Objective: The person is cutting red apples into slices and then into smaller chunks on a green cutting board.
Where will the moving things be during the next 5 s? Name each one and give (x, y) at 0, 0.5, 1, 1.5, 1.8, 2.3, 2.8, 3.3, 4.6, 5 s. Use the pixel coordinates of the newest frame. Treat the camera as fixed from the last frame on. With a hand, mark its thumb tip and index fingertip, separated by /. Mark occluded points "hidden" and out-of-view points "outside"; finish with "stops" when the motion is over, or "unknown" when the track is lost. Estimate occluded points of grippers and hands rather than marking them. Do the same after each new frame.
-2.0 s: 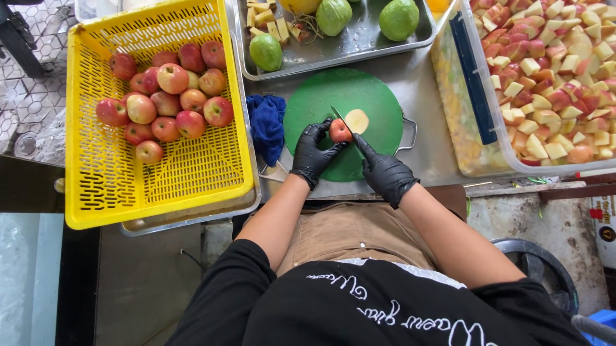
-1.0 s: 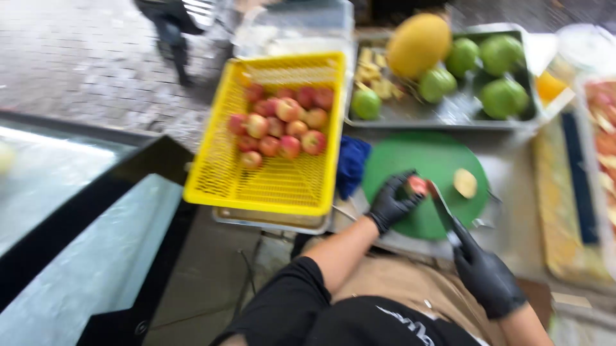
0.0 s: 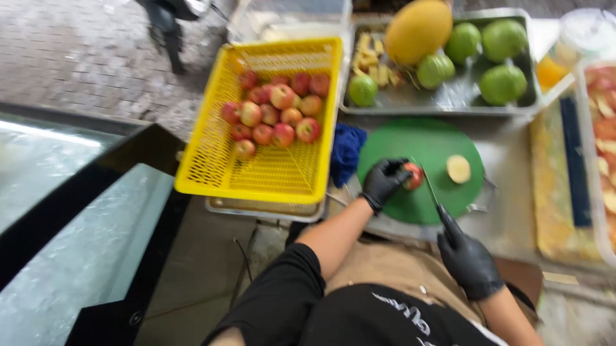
kitchen knife: (434, 196) (422, 187) (410, 166) (415, 189) (418, 185) (409, 187) (425, 188) (408, 199) (448, 197) (445, 198)
partly cut red apple: (412, 176) (399, 170) (399, 170) (386, 172) (392, 175) (394, 177) (380, 173) (388, 185) (395, 186) (386, 189)
red apple piece: hidden hidden hidden (411, 167) (432, 163) stops
left hand: (409, 175)/(406, 163) (397, 167)/(394, 158) (396, 167)/(392, 160) (378, 162)/(383, 155) (389, 183)/(389, 157) (395, 191)/(383, 170) (385, 176)/(378, 149) (385, 199)/(379, 176) (400, 158)/(404, 142) (385, 196)/(387, 188)
right hand: (439, 238)/(442, 206) (436, 227)/(435, 195) (418, 209)/(419, 176) (428, 220)/(427, 192) (432, 224)/(431, 192) (424, 224)/(418, 191) (436, 217)/(435, 189) (423, 231)/(419, 202) (453, 239)/(461, 206) (452, 243)/(460, 210)

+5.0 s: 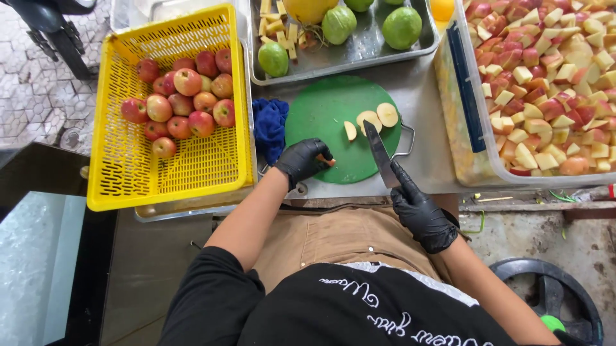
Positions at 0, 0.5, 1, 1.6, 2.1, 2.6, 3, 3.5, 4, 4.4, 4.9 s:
kitchen knife: (380, 157) (387, 160) (392, 161) (350, 156) (346, 159) (344, 160) (345, 154) (403, 155) (421, 163) (415, 162) (406, 153)
partly cut red apple: (327, 161) (340, 150) (340, 142) (330, 148) (331, 149) (334, 150) (329, 150) (359, 111) hidden hidden hidden
red apple piece: (369, 122) (369, 122) (369, 122) (369, 122) (369, 122) (369, 122) (369, 122) (369, 122) (364, 127) (361, 131) (356, 136)
left hand: (327, 167)/(328, 159) (340, 163)/(334, 158) (330, 159)/(354, 123) (329, 164)/(325, 141) (332, 162)/(324, 147) (330, 164)/(322, 153) (332, 163)/(314, 143) (374, 113)/(369, 106) (599, 128)/outside (573, 122)/(605, 54) (357, 140)/(351, 127)
right hand: (393, 197)/(395, 166) (396, 202)/(400, 170) (400, 203)/(405, 169) (369, 189)/(360, 160) (370, 188)/(358, 159) (368, 192)/(356, 162) (366, 191)/(358, 160) (405, 191)/(416, 163) (423, 202)/(434, 167) (416, 198)/(425, 166) (406, 194)/(417, 162)

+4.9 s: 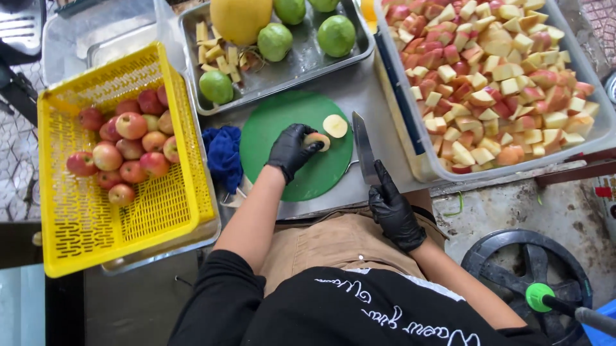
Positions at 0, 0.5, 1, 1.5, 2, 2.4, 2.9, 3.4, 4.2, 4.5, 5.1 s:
kitchen knife: (366, 154) (329, 164) (314, 168) (309, 168) (307, 168) (325, 161) (318, 167) (311, 166) (311, 163) (347, 169) (319, 157)
red apple piece: (318, 142) (303, 164) (303, 165) (301, 168) (300, 161) (306, 160) (303, 160) (302, 161) (302, 161) (304, 162) (306, 148)
left hand: (319, 146)/(311, 134) (281, 166)/(285, 148) (303, 176)/(292, 166) (303, 179)/(289, 172) (297, 172)/(286, 170) (309, 173)/(303, 153) (303, 173)/(294, 161) (301, 174)/(290, 165) (298, 173)/(287, 169) (324, 173)/(286, 133) (315, 144)/(311, 131)
right hand: (372, 195)/(378, 161) (349, 197)/(343, 168) (343, 192)/(325, 168) (337, 193)/(318, 166) (338, 195)/(319, 170) (349, 190)/(338, 161) (346, 193)/(329, 167) (339, 192)/(321, 166) (340, 193)/(324, 165) (359, 192)/(356, 166) (318, 173)/(316, 153)

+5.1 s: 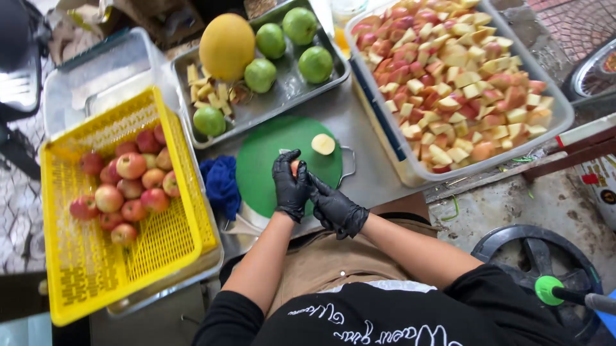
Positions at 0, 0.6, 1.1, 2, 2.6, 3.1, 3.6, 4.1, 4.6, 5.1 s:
kitchen knife: (308, 175) (535, 80) (580, 92) (446, 137) (325, 173) (312, 183) (306, 179) (301, 181) (323, 174) (318, 180)
apple half: (323, 144) hidden hidden (330, 148) (298, 179) (301, 178) (298, 179) (299, 177) (306, 179) (304, 178)
left hand: (303, 163)/(298, 151) (482, 53)/(490, 27) (492, 66)/(505, 24) (333, 134)/(319, 113) (306, 194)/(291, 166) (302, 188)/(291, 175) (301, 189)/(288, 177) (297, 188)/(287, 183) (300, 190)/(310, 172) (298, 189)/(299, 170)
right hand: (309, 190)/(305, 172) (506, 125)/(543, 101) (544, 150)/(589, 117) (446, 189)/(465, 148) (345, 204)/(338, 172) (336, 207)/(320, 181) (329, 203)/(314, 176) (327, 208)/(310, 182) (343, 201)/(332, 173) (339, 209)/(325, 182)

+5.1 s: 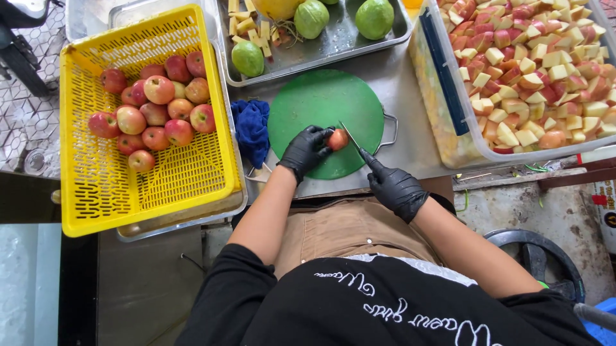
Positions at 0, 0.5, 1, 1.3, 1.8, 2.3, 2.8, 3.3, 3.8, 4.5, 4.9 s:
kitchen knife: (355, 143) (350, 146) (344, 147) (342, 145) (357, 166) (523, 144) outside (606, 154) (511, 141) (391, 127) (404, 126)
red apple: (203, 118) (203, 118) (203, 118) (203, 118) (203, 118) (203, 118) (203, 118) (203, 118) (203, 118) (203, 118) (220, 127)
left hand: (328, 150)/(334, 130) (332, 149)/(327, 138) (328, 150)/(321, 145) (329, 149)/(321, 145) (345, 140)/(342, 122) (542, 87)/(596, 60) (586, 142)/outside (566, 141)/(586, 76) (292, 42)/(296, 8) (188, 138)/(179, 122) (226, 137)/(214, 112)
right hand: (371, 178)/(363, 147) (370, 174)/(360, 146) (366, 177)/(355, 146) (360, 175)/(351, 147) (363, 173)/(358, 152) (525, 165)/(540, 126) outside (587, 201)/outside (517, 193)/(535, 157) (408, 175)/(413, 138) (418, 176)/(423, 138)

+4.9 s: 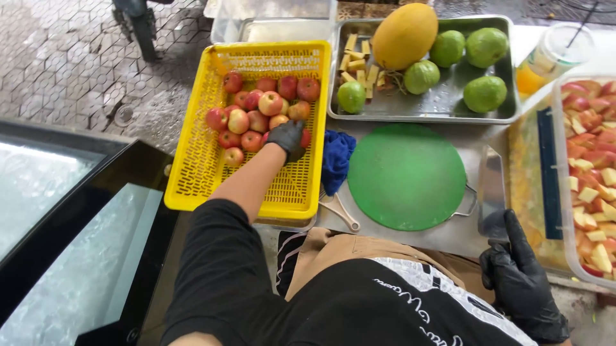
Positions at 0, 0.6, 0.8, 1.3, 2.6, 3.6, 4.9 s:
kitchen knife: (493, 197) (470, 186) (458, 192) (436, 188) (438, 211) (432, 188) (430, 198)
red apple: (303, 138) (440, 185) (429, 181) (414, 172) (415, 172) (408, 171) (402, 202)
left hand: (302, 147)/(299, 122) (420, 201)/(421, 166) (418, 198)/(419, 160) (408, 179)/(401, 166) (404, 172)/(417, 171) (402, 168)/(395, 160) (401, 195)/(408, 177)
right hand: (495, 253)/(510, 216) (467, 223)/(461, 219) (464, 223)/(461, 214) (447, 225)/(446, 193) (454, 245)/(452, 215) (445, 223)/(446, 191) (437, 225)/(440, 195)

